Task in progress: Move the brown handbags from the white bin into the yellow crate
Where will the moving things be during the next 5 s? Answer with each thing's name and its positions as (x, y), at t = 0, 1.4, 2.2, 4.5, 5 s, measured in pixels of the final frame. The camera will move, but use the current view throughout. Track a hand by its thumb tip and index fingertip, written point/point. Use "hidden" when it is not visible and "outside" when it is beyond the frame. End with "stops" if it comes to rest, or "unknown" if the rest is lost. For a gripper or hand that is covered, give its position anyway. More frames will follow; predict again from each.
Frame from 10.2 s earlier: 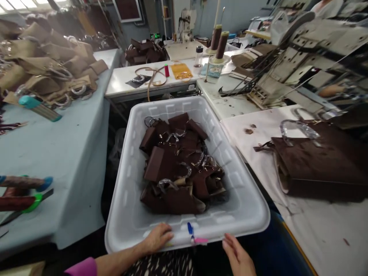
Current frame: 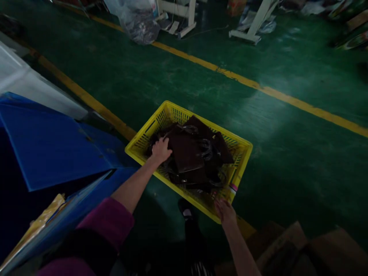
left hand: (171, 153)/(169, 140) (157, 161)/(153, 152) (165, 166)/(164, 162) (163, 170)/(162, 166) (163, 171)/(162, 166)
right hand: (221, 196)/(219, 197) (178, 154)/(178, 148) (198, 135)/(202, 132) unknown

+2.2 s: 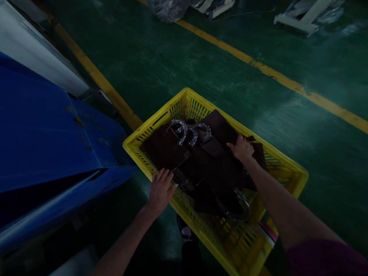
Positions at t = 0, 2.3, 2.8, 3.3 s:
dark brown handbag with wrapped handles: (251, 161) hidden hidden (242, 189)
left hand: (176, 183)/(175, 174) (172, 188)/(171, 179) (172, 189)/(171, 180) (175, 184)/(174, 171)

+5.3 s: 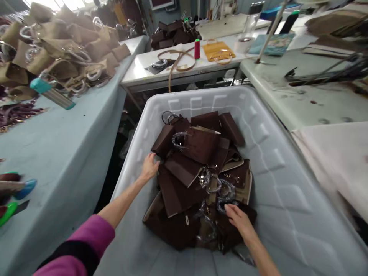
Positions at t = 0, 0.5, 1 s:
brown handbag with dark handles: (163, 141) (169, 137) (193, 137)
left hand: (158, 161)/(157, 154) (169, 144)/(163, 139) (191, 156)/(184, 142)
right hand: (228, 204)/(226, 206) (241, 178)/(245, 182) (224, 166)/(224, 168)

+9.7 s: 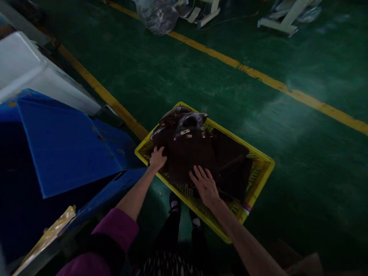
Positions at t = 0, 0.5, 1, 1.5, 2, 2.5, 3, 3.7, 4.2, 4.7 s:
dark brown handbag with wrapped handles: hidden hidden (201, 220) (204, 213) (214, 209) (217, 214) stops
brown handbag with metal clasp: (237, 178) (237, 178) (237, 178) (237, 178) (237, 178) (237, 178) (239, 183) (330, 245) outside (259, 145)
left hand: (165, 158)/(165, 149) (160, 159)/(153, 157) (165, 161)/(156, 153) (171, 166)/(164, 156) (170, 167)/(164, 161) (207, 185)/(209, 176) (260, 171)/(263, 170) (250, 167)/(244, 155) (241, 191)/(239, 184) (237, 195)/(234, 190)
right hand: (200, 181)/(190, 173) (204, 196)/(211, 189) (231, 250)/(216, 230) (209, 244)/(204, 222) (208, 230)/(207, 214) (251, 177)/(251, 179) (250, 173)/(249, 172) (339, 247)/(327, 242) outside (280, 185)/(282, 184)

